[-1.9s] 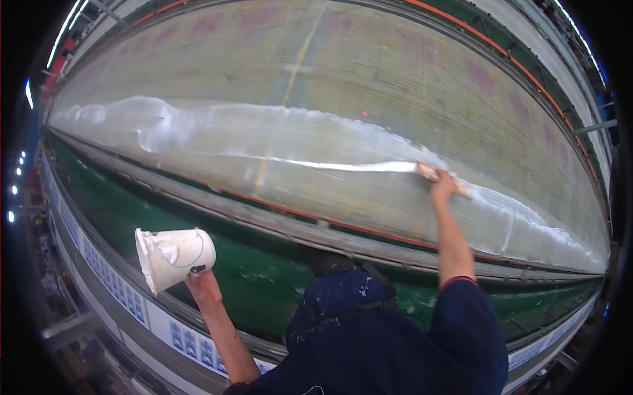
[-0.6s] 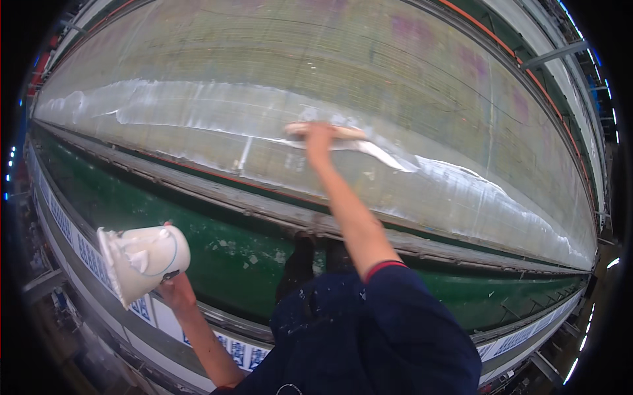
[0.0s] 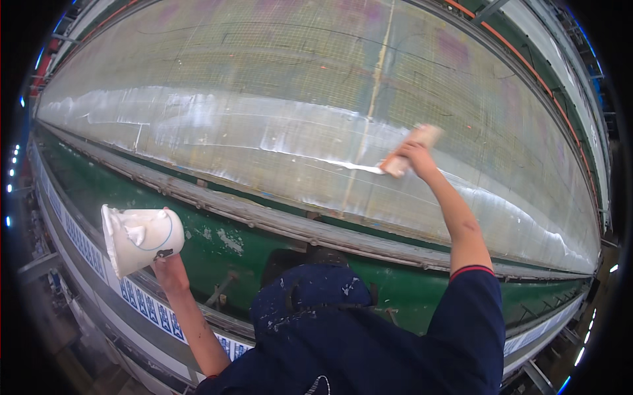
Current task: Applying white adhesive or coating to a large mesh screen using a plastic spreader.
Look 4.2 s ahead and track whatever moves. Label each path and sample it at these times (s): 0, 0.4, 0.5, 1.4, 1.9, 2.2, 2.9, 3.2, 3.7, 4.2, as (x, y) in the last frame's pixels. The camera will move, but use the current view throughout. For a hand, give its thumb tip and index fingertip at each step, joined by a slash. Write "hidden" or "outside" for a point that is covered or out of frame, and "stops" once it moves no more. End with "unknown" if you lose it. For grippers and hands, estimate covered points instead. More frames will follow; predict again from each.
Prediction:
white plastic bucket: (141, 238) (307, 331) (364, 344) (534, 309) (549, 308) (563, 297) (566, 302) (572, 298) (579, 293) (581, 294)
wooden-handled squeegee spreader: (410, 150) (433, 171) (412, 161) (545, 227) (542, 226) (566, 246) (564, 247) (574, 250) (576, 254) (579, 254)
left hand: (160, 258)/(147, 230) (332, 344)/(290, 321) (397, 352)/(344, 330) (538, 310)/(527, 305) (552, 309)/(545, 308) (565, 299)/(560, 295) (567, 302)/(563, 302) (573, 300)/(570, 298) (580, 293)/(577, 292) (581, 294)/(579, 293)
right hand: (406, 158)/(400, 155) (423, 167)/(423, 163) (402, 162)/(399, 161) (541, 226)/(544, 222) (539, 234)/(539, 233) (564, 249)/(563, 247) (562, 252)/(562, 252) (573, 254)/(572, 253) (575, 256)/(575, 255) (578, 258)/(578, 258)

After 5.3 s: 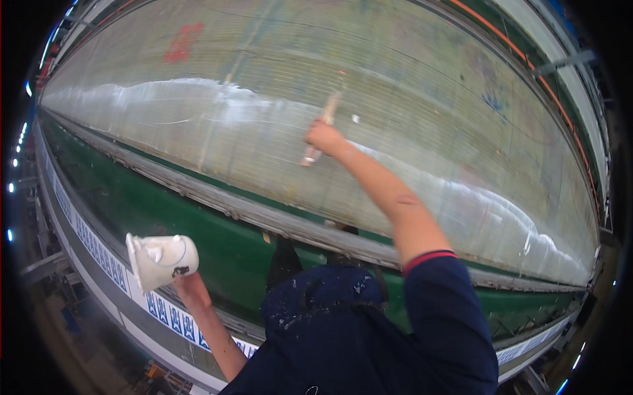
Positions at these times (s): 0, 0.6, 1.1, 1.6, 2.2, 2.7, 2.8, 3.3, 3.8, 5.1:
white plastic bucket: (161, 260) (400, 345) (485, 345) (532, 325) (546, 325) (565, 314) (564, 315) (569, 318) (568, 312) (575, 313)
wooden-handled squeegee spreader: (321, 129) (466, 195) (510, 224) (546, 251) (555, 256) (565, 265) (562, 263) (568, 266) (573, 273) (578, 277)
left hand: (179, 271)/(167, 253) (424, 347)/(387, 334) (493, 347)/(477, 345) (536, 327)/(527, 323) (548, 325)/(543, 325) (566, 315)/(563, 311) (565, 317)/(562, 314) (570, 318)/(567, 316) (569, 313)/(566, 312) (576, 312)/(574, 313)
right hand: (320, 144)/(318, 144) (455, 191)/(455, 191) (506, 233)/(505, 233) (546, 248)/(546, 245) (552, 262)/(551, 261) (563, 264)/(565, 262) (561, 264)/(561, 264) (566, 270)/(565, 270) (573, 270)/(574, 269) (577, 279)/(577, 279)

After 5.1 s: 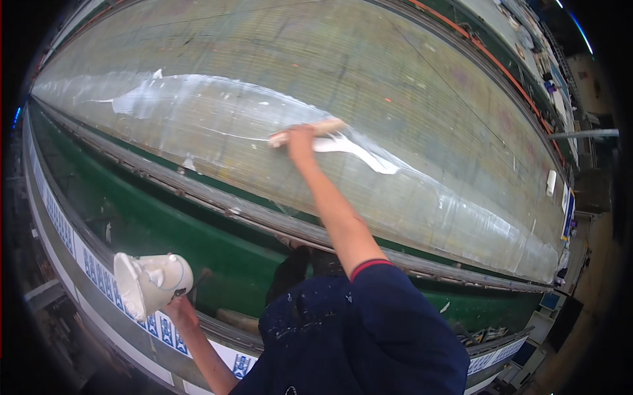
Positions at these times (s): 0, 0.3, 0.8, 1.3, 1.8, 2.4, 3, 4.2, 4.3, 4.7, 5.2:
white plastic bucket: (152, 282) (232, 326) (452, 324) (493, 329) (531, 307) (537, 313) (552, 299) (556, 297) (553, 302) (533, 318) (528, 323)
wooden-handled squeegee spreader: (307, 132) (359, 150) (513, 239) (493, 232) (534, 253) (535, 259) (555, 259) (553, 277) (552, 277) (549, 264) (533, 256)
left hand: (178, 295)/(151, 273) (263, 330)/(224, 321) (464, 327)/(439, 315) (497, 331)/(486, 328) (532, 311)/(527, 307) (539, 316)/(534, 313) (553, 302)/(550, 298) (557, 301)/(554, 297) (554, 304)/(550, 301) (538, 318)/(532, 316) (533, 321)/(525, 322)
right hand: (288, 137)/(290, 135) (355, 167)/(353, 166) (507, 238)/(507, 233) (488, 239)/(487, 237) (532, 258)/(531, 255) (533, 263)/(532, 262) (554, 260)/(554, 258) (554, 276)/(553, 277) (553, 275)/(552, 277) (550, 262)/(550, 264) (534, 256)/(534, 254)

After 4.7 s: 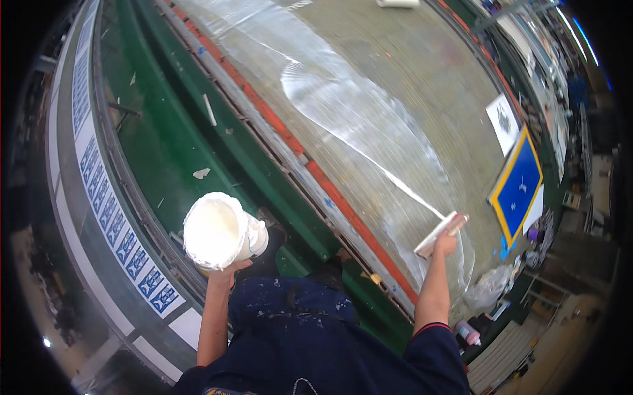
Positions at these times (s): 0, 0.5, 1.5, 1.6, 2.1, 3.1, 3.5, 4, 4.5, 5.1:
white plastic bucket: (224, 233) (145, 120) (120, 16) (114, 15) outside hidden hidden hidden hidden hidden
wooden-handled squeegee spreader: (441, 234) (311, 62) (264, 26) outside outside outside outside outside outside outside
left hand: (249, 266)/(232, 228) (157, 138)/(152, 123) (121, 17)/(124, 16) (118, 14)/(117, 18) outside unknown
right hand: (446, 226)/(446, 238) (313, 61)/(315, 59) (265, 21)/(268, 30) outside outside outside outside outside outside unknown

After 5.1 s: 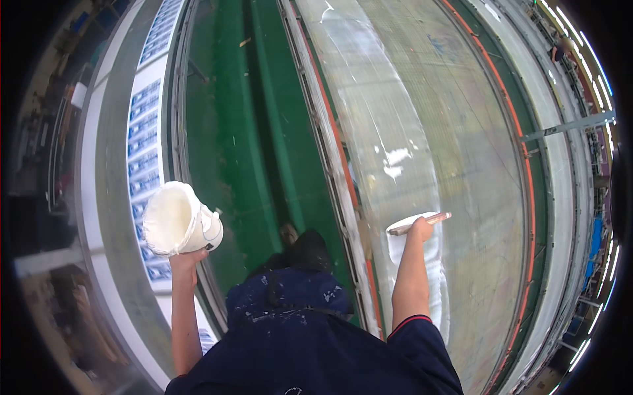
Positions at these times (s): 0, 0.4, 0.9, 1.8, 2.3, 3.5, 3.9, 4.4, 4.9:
white plastic bucket: (182, 221) (182, 36) outside outside outside outside stops
wooden-handled squeegee spreader: (418, 223) (382, 89) outside outside outside outside outside stops
left hand: (206, 254)/(185, 223) (189, 43)/(180, 43) outside outside outside outside stops
right hand: (422, 218)/(421, 224) (385, 84)/(385, 92) outside outside outside outside outside stops

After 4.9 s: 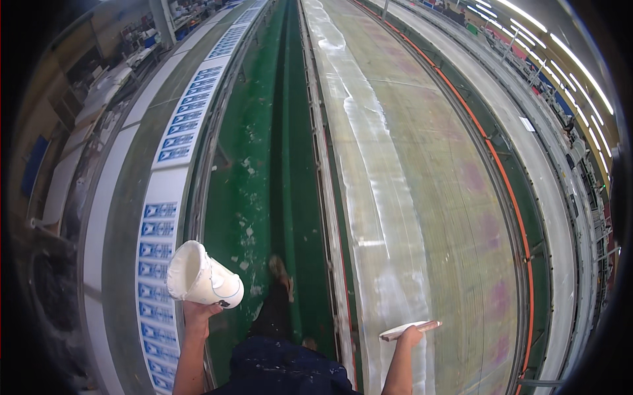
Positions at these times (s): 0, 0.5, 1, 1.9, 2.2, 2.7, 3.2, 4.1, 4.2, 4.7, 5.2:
white plastic bucket: (204, 277) (242, 76) (253, 32) (277, 1) (274, 1) outside outside outside stops
wooden-handled squeegee spreader: (410, 330) (382, 184) (353, 92) (328, 32) (322, 23) (318, 12) (315, 6) outside outside stops
left hand: (224, 307)/(203, 274) (247, 84)/(238, 81) (258, 31)/(247, 35) (280, 0)/(275, 3) (276, 1)/(273, 2) outside outside outside stops
right hand: (413, 327)/(411, 331) (385, 182)/(386, 188) (355, 90)/(356, 94) (329, 30)/(330, 32) (324, 22)/(325, 23) (319, 11)/(319, 12) (316, 5)/(317, 6) outside outside outside outside

